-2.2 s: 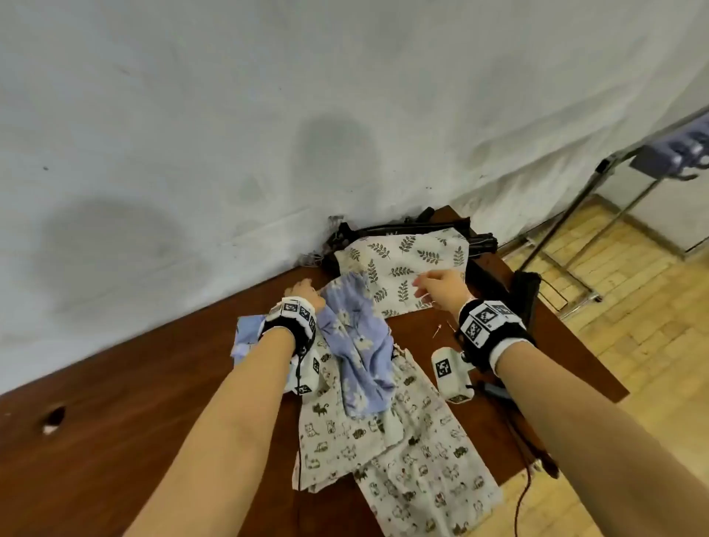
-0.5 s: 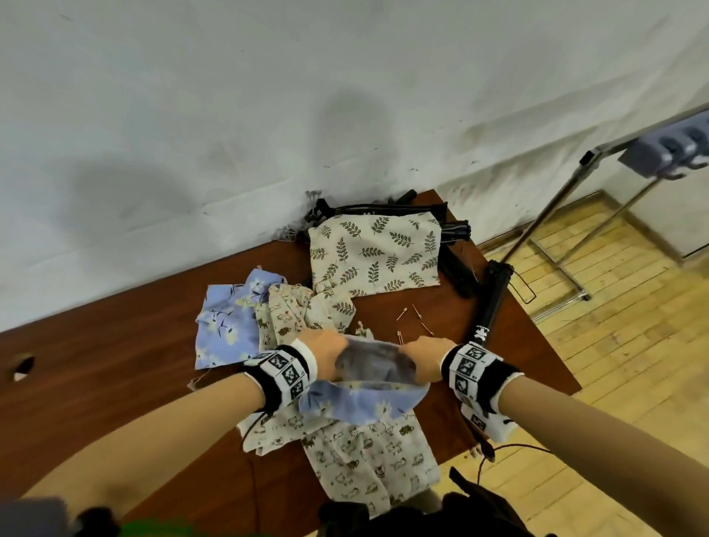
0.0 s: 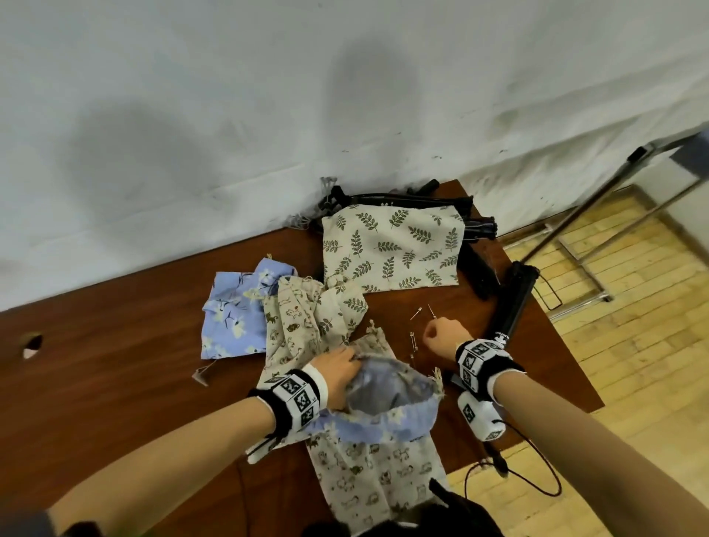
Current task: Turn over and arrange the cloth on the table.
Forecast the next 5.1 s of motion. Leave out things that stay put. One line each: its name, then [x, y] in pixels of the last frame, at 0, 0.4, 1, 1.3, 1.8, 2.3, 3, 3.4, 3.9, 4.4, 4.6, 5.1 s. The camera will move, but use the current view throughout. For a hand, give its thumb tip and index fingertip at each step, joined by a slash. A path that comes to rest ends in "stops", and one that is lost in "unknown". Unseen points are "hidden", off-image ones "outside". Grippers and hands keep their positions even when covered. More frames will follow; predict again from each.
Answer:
blue floral drawstring bag: [382, 407] [382, 406] [373, 409] [367, 410] [365, 411] [390, 416] [679, 394] [609, 430] [523, 369] stops
cream cat-print drawstring bag: [294, 338] [294, 338] [294, 338] [294, 338] [294, 338] [294, 338] [294, 338] [294, 338] [294, 338] [294, 338] [294, 338] [296, 370]
metal inflation needle: [432, 311] [432, 311] [432, 311] [432, 311] [432, 311] [432, 311] [432, 311] [432, 311] [432, 311] [434, 305] [435, 303] [438, 298]
left hand: [347, 392]/[355, 369] [347, 412]/[355, 370] [353, 427]/[372, 358] [342, 440]/[370, 370] [345, 451]/[375, 386] [364, 459]/[379, 389] [573, 382]/[571, 380] [522, 360]/[531, 348] [350, 305]/[354, 280] [288, 318]/[278, 286] [288, 309]/[279, 281] [287, 301]/[279, 277]
right hand: [425, 339]/[424, 341] [423, 343]/[424, 342] [375, 389]/[375, 392] [375, 407]/[374, 410] [380, 418]/[378, 415] [442, 424]/[442, 404] outside [691, 315]/[661, 308] [507, 287]/[498, 278] [430, 312]/[440, 300] [431, 310]/[440, 301] [440, 298]/[440, 295]

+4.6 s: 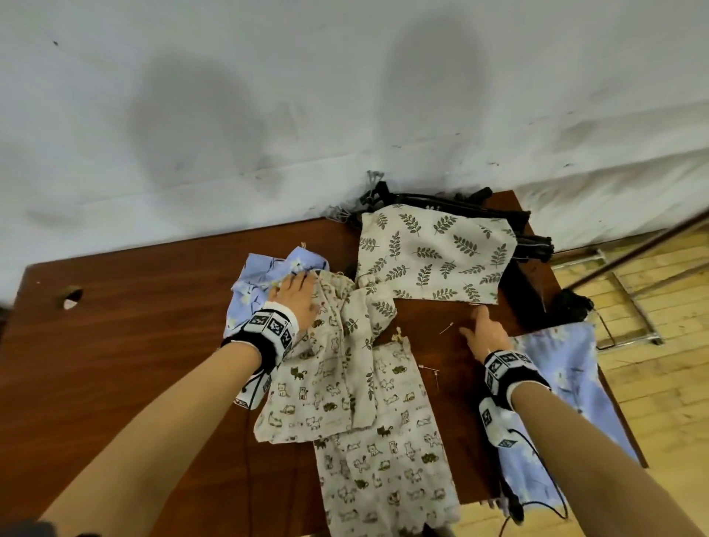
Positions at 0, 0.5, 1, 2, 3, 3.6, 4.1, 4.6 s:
cream cat-print drawstring bag: [314, 371] [315, 367] [317, 371] [315, 389] [320, 393] [334, 381] [349, 377] [362, 374]
metal inflation needle: [470, 322] [473, 315] [398, 261] hidden hidden hidden hidden hidden
left hand: [316, 304]/[310, 273] [315, 295]/[311, 268] [358, 306]/[354, 288] [355, 281]/[373, 296] [341, 290]/[356, 281] [323, 268]/[322, 285] [328, 289]/[312, 288] [308, 364]/[322, 337]
right hand: [464, 328]/[476, 320] [476, 316]/[476, 313] [399, 262]/[397, 265] [383, 279]/[382, 284] [381, 284]/[379, 288] [368, 336]/[361, 336] [396, 330]/[383, 316] [395, 361]/[392, 357]

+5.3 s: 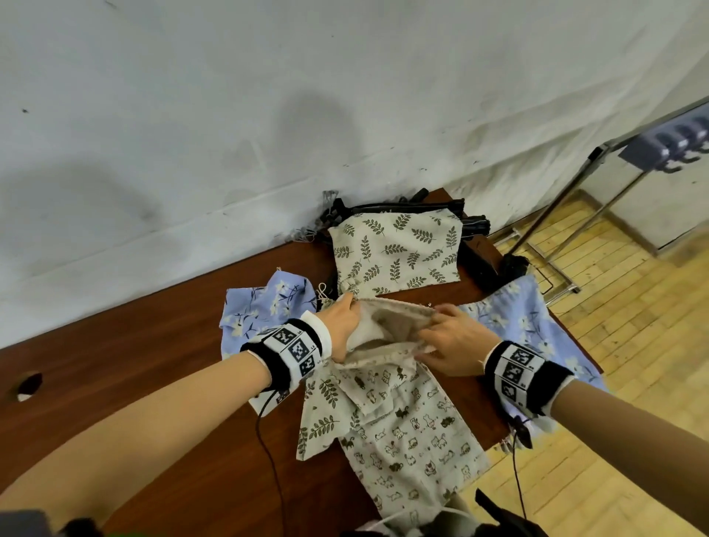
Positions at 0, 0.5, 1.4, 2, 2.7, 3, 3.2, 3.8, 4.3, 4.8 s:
cream cat-print drawstring bag: [382, 354] [454, 307] [587, 408] [527, 375] [532, 364] stops
cream leaf-print drawstring bag: [323, 410] [323, 410] [323, 410] [323, 410] [373, 358] [353, 348] [351, 350] [371, 399] [496, 438] [462, 437]
metal inflation needle: hidden hidden hidden hidden hidden [414, 342] [410, 326] [423, 295] [475, 287] hidden
left hand: [343, 353]/[350, 307] [383, 250]/[385, 267] [527, 363]/[523, 364] [454, 322]/[442, 300] [348, 324]/[341, 298] [346, 300]/[340, 288] [362, 301]/[348, 291] [413, 330]/[405, 322] [401, 337]/[378, 346] [425, 426]/[409, 388]
right hand: [417, 353]/[419, 342] [526, 262]/[538, 260] [631, 333]/[622, 323] [549, 290]/[547, 274] [427, 347]/[417, 334] [420, 341]/[416, 337] [413, 325]/[413, 327] [424, 301]/[424, 303] [476, 289]/[475, 296] [462, 383]/[456, 372]

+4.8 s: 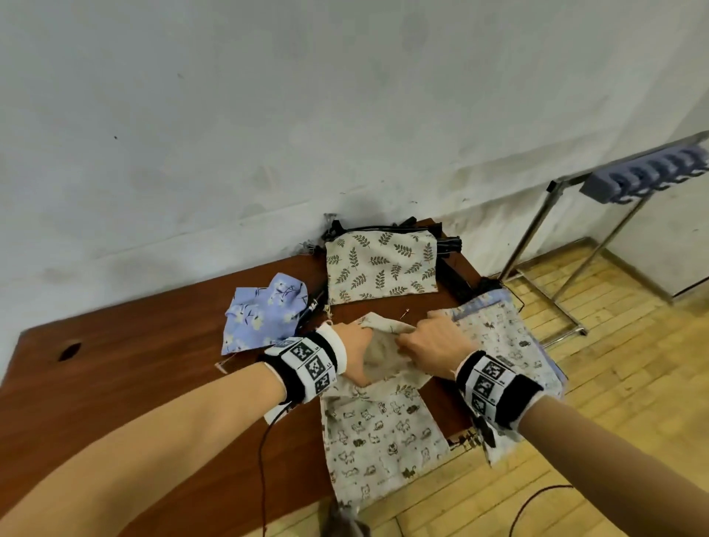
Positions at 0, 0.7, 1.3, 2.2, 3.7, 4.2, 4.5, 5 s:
cream leaf-print drawstring bag: [377, 357] [374, 362] [374, 363] [445, 315] [509, 357] stops
cream cat-print drawstring bag: [382, 434] [382, 434] [382, 434] [382, 434] [382, 434] [372, 413] [367, 394] [350, 364]
left hand: [370, 380]/[364, 354] [355, 379]/[355, 354] [362, 370]/[362, 348] [411, 264]/[410, 255] [317, 354]/[322, 350] [316, 351]/[322, 356] [358, 326]/[373, 331] [399, 292]/[364, 295]
right hand: [406, 349]/[404, 343] [361, 373]/[362, 369] [379, 378]/[377, 378] [536, 275]/[546, 275] [400, 347]/[408, 339] [398, 344]/[402, 343] [371, 290]/[370, 288] [397, 326]/[392, 330]

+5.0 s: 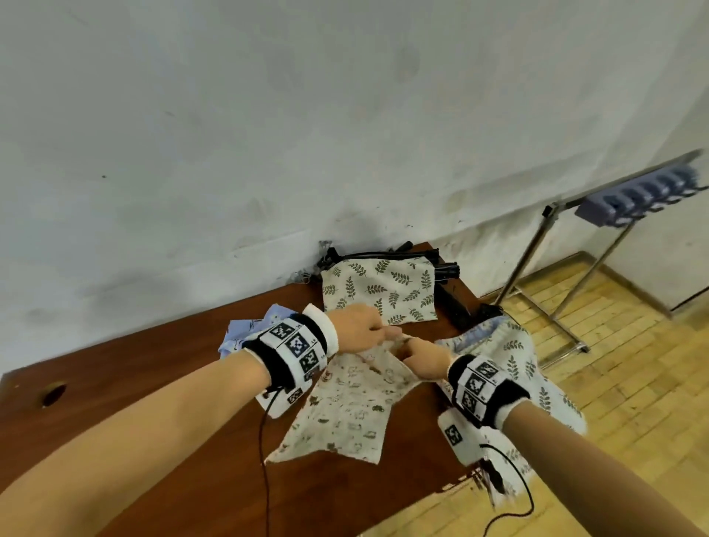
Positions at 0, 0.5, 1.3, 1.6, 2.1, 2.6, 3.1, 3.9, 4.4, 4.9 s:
cream cat-print drawstring bag: [349, 407] [394, 403] [390, 427] [401, 400] [531, 375] [577, 444] [489, 420] [515, 394] stops
blue floral drawstring bag: [249, 332] [249, 332] [249, 332] [249, 332] [249, 332] [249, 332] [249, 332] [266, 348] [276, 324] [352, 332]
left hand: [399, 334]/[362, 340] [376, 433]/[371, 401] [376, 457]/[375, 417] [397, 408]/[377, 404] [507, 347]/[496, 348] [525, 404]/[517, 401] [414, 356]/[422, 356] [282, 316]/[276, 308] [297, 294]/[294, 295] [347, 288]/[334, 283]
right hand: [398, 366]/[392, 369] [435, 394]/[421, 382] [428, 428]/[413, 412] [447, 406]/[455, 395] [665, 336]/[647, 329] [634, 349]/[631, 363] [484, 335]/[480, 325] [398, 342]/[406, 347] [369, 329]/[372, 331] [398, 268]/[397, 274]

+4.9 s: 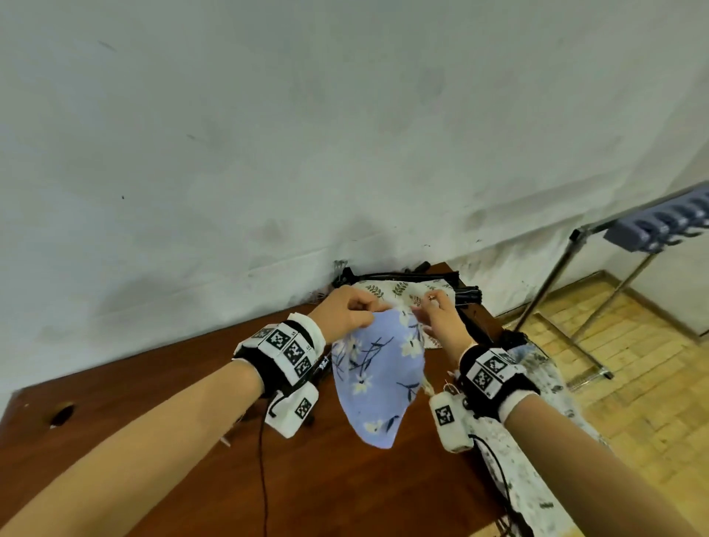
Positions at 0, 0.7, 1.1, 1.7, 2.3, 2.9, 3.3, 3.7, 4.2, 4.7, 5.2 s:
blue floral drawstring bag: [377, 371] [424, 468] [417, 448] [396, 449] [414, 469] [394, 442] [396, 437] [406, 434] [478, 435] outside [614, 506]
left hand: [369, 319]/[356, 316] [440, 403]/[411, 404] [408, 369]/[407, 376] [355, 373]/[373, 377] [375, 492]/[378, 416] [362, 454]/[370, 392] [355, 446]/[374, 391] [376, 451]/[383, 383] [413, 393]/[451, 416] [604, 443]/[634, 456] [567, 439]/[540, 433]
right hand: [421, 297]/[420, 303] [414, 345]/[412, 347] [446, 371]/[444, 376] [443, 440]/[446, 450] [446, 442]/[450, 450] [399, 424]/[403, 418] [401, 430]/[398, 433] [424, 438]/[402, 415] [516, 417]/[519, 417] outside [620, 417]/[617, 394]

